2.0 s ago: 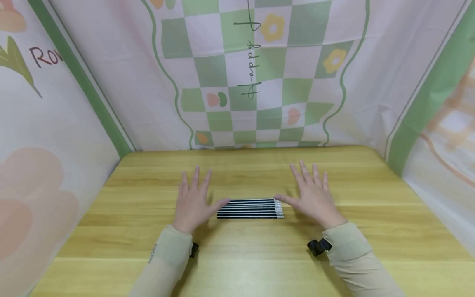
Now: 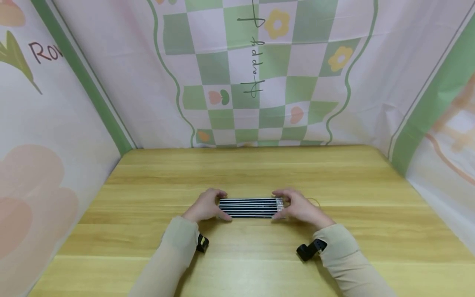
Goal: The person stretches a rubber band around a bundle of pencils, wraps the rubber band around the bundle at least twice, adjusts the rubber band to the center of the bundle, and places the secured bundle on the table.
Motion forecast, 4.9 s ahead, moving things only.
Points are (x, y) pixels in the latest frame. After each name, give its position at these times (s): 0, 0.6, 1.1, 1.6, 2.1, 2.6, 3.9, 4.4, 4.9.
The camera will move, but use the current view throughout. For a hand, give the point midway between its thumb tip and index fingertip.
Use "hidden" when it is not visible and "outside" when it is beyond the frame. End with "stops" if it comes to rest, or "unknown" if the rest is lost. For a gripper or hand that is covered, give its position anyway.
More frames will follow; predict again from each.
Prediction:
left hand: (240, 206) (239, 210) (239, 212) (239, 213) (240, 213) (239, 213) (239, 217) (239, 216) (243, 207)
right hand: (282, 204) (283, 210) (283, 210) (283, 211) (284, 212) (284, 212) (283, 214) (283, 212) (285, 202)

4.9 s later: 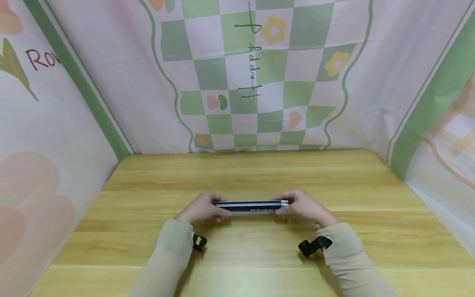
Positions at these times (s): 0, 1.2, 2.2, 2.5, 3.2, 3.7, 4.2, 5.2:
thin yellow rubber band: (311, 208) (311, 208) (311, 208) (311, 208) (305, 209) (300, 204) (294, 200) (279, 200)
left hand: (241, 212) (254, 201) (252, 202) (252, 202) (252, 202) (252, 201) (251, 201) (249, 199)
right hand: (284, 207) (281, 202) (307, 191) (314, 198) (317, 205) (309, 198) (303, 195) (284, 196)

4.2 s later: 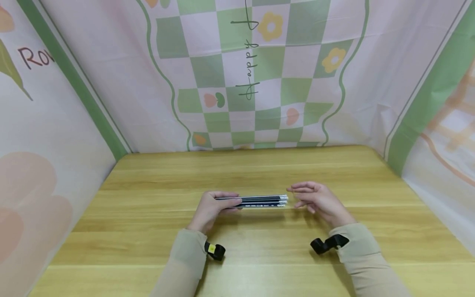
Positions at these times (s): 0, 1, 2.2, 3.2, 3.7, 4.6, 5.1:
bundle of black striped pencils: (252, 201) (251, 200) (257, 197) (255, 192) (253, 192) (253, 198) (252, 197)
thin yellow rubber band: (292, 198) (277, 198) (282, 197) (279, 187) (275, 186) (277, 196) (275, 195)
right hand: (301, 192) (282, 194) (278, 198) (288, 186) (287, 183) (284, 197) (286, 194)

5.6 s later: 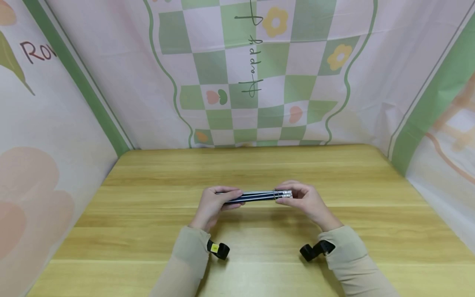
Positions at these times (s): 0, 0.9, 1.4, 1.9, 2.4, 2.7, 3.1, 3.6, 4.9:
left hand: (251, 192) (253, 195) (253, 194) (257, 196) (257, 196) (261, 198) (259, 197) (262, 199) (265, 200)
right hand: (286, 196) (287, 194) (286, 195) (283, 198) (284, 199) (281, 202) (284, 200) (281, 203) (276, 204)

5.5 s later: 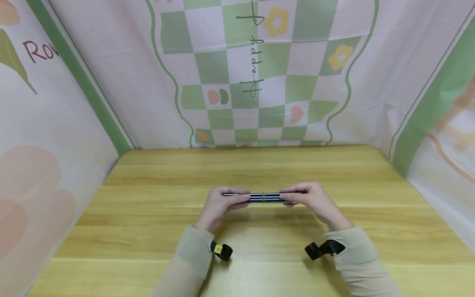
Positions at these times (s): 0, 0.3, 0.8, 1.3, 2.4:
bundle of black striped pencils: (263, 198) (264, 199) (262, 202) (261, 208) (260, 211)
thin yellow rubber band: (263, 198) (263, 199) (263, 202) (262, 208) (262, 211)
left hand: (258, 195) (257, 197) (250, 200) (251, 205) (250, 208)
right hand: (291, 194) (290, 196) (290, 201) (287, 207) (288, 209)

